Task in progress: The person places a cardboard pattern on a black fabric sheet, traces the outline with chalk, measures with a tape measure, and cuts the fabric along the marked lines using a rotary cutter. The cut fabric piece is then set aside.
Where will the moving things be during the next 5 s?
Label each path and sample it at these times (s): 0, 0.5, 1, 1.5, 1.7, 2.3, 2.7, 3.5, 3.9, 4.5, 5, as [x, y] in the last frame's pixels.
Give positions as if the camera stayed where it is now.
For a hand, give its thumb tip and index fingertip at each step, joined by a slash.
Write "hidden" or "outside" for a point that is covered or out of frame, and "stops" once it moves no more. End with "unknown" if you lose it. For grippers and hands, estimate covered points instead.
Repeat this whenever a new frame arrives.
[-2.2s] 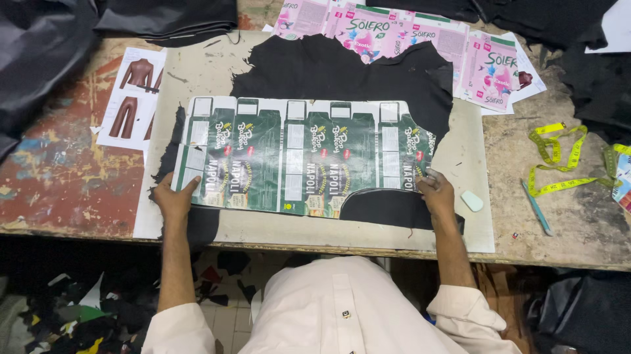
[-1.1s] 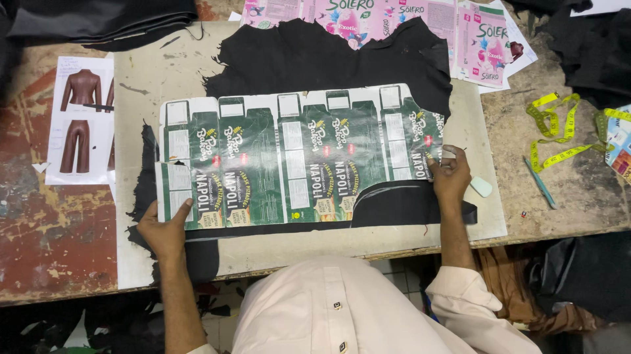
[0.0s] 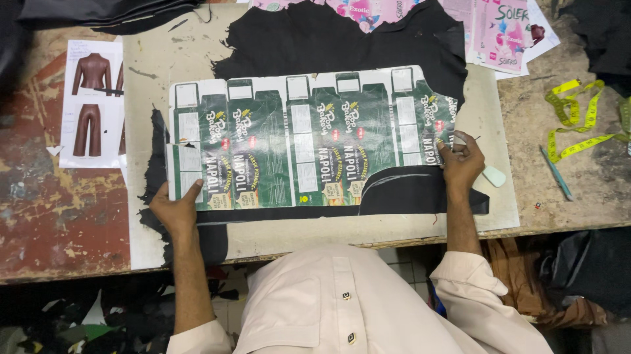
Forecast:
pale green tailor's chalk: [494, 176] [494, 176] [494, 176] [494, 176] [494, 176] [494, 176] [494, 176] [494, 176] [488, 183] [444, 169] [450, 154]
left hand: [200, 182]/[188, 175] [201, 180]/[189, 175] [199, 181]/[188, 175] [199, 181]/[188, 175] [200, 180]/[188, 174] [334, 147]/[321, 119] [365, 136]/[346, 101] [366, 133]/[346, 97] [365, 135]/[346, 101] [233, 184]/[204, 169] [192, 186]/[160, 171]
right hand: [439, 145]/[454, 133] [439, 144]/[453, 133] [439, 145]/[455, 133] [436, 147]/[456, 134] [437, 147]/[456, 134] [438, 120]/[458, 96] [446, 102]/[478, 74] [460, 122]/[486, 97] [488, 191]/[497, 176] [447, 169]/[452, 162] [449, 152]/[451, 150]

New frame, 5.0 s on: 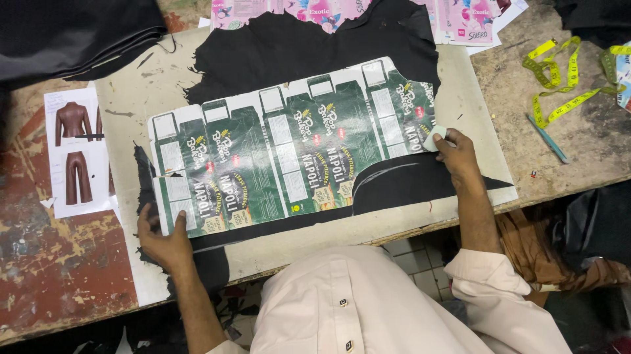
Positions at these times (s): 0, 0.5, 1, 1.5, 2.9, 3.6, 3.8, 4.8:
pale green tailor's chalk: [435, 138] [437, 144] [433, 146] [391, 167] [397, 164] [436, 147] [435, 143] [437, 136]
left hand: [185, 215]/[151, 206] [181, 218]/[153, 205] [183, 219]/[155, 208] [185, 216]/[150, 209] [343, 210]/[334, 177] [192, 221]/[154, 218] [188, 217]/[153, 213] [191, 209]/[162, 194]
right hand: [433, 136]/[436, 133] [435, 143]/[435, 141] [430, 145]/[431, 143] [402, 169]/[390, 163] [410, 162]/[398, 160] [437, 148]/[440, 140] [435, 142]/[436, 139] [439, 134]/[438, 134]

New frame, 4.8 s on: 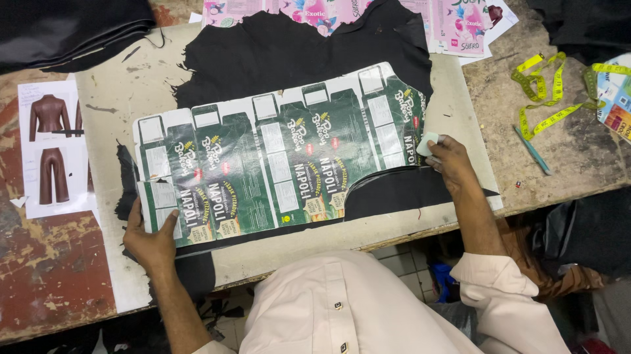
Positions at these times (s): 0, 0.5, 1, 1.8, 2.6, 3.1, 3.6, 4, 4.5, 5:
green printed cardboard pattern: [282, 158] [284, 158] [285, 154] [291, 152] stops
pale green tailor's chalk: [428, 144] [427, 140] [427, 138] [428, 135] [425, 134] stops
right hand: [430, 142]/[429, 142] [426, 141]/[429, 138] [426, 138]/[429, 132] [425, 135]/[430, 129] [423, 134]/[426, 129] stops

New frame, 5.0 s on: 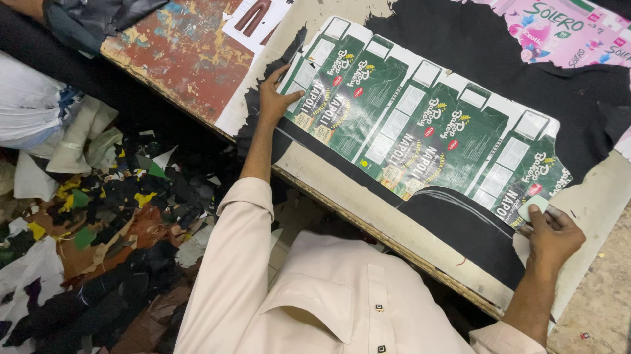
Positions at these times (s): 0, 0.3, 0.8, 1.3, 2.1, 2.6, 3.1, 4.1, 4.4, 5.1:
left hand: [308, 90]/[293, 57] [308, 92]/[295, 57] [306, 90]/[292, 57] [306, 90]/[293, 58] [298, 92]/[276, 56] [309, 95]/[312, 85] [269, 96]/[247, 80] [284, 96]/[269, 77] [282, 95]/[263, 73] [283, 96]/[262, 76]

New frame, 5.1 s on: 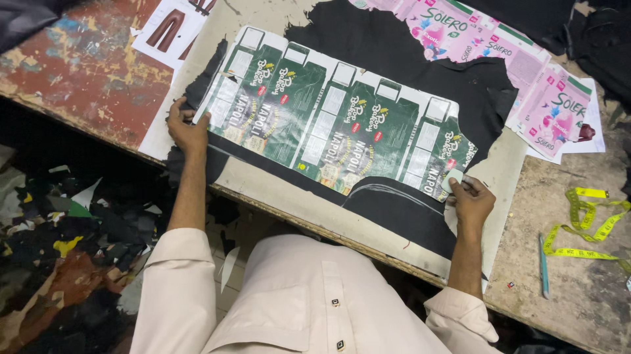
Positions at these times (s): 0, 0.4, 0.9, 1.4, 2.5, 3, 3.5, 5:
pale green tailor's chalk: [453, 180] [452, 185] [470, 191] [470, 191] [442, 85] [399, 77] [406, 82] [464, 133]
left hand: [212, 111]/[185, 92] [210, 117]/[182, 93] [387, 146]/[390, 120] [394, 151]/[392, 109] [431, 159]/[442, 116] [426, 162]/[431, 129] [427, 161]/[430, 128] [415, 115]/[428, 86]
right hand: [452, 179]/[458, 177] [456, 184]/[462, 185] [417, 154]/[443, 137] [424, 112]/[454, 96] [453, 99]/[447, 79] [408, 88]/[402, 73] [417, 98]/[411, 78] [427, 108]/[449, 89]

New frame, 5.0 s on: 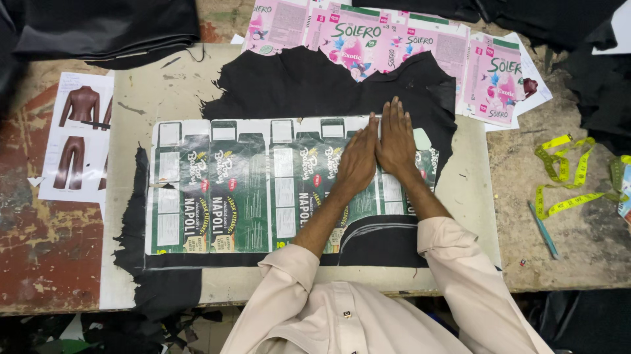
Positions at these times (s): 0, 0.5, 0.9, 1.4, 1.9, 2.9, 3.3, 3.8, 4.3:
left hand: [369, 144]/[370, 114] [364, 148]/[374, 119] [250, 209]/[240, 196] [187, 220]/[151, 222] [170, 214]/[144, 213] [179, 213]/[142, 203] [181, 213]/[156, 204] [179, 214]/[163, 204] [179, 215]/[162, 203]
right hand: [376, 128]/[389, 103] [372, 225]/[393, 191] [407, 213]/[410, 194] [422, 198]/[437, 191] [422, 196]/[437, 188] [417, 182]/[447, 153] [345, 148]/[373, 103] [312, 151]/[331, 112] [281, 191]/[293, 150]

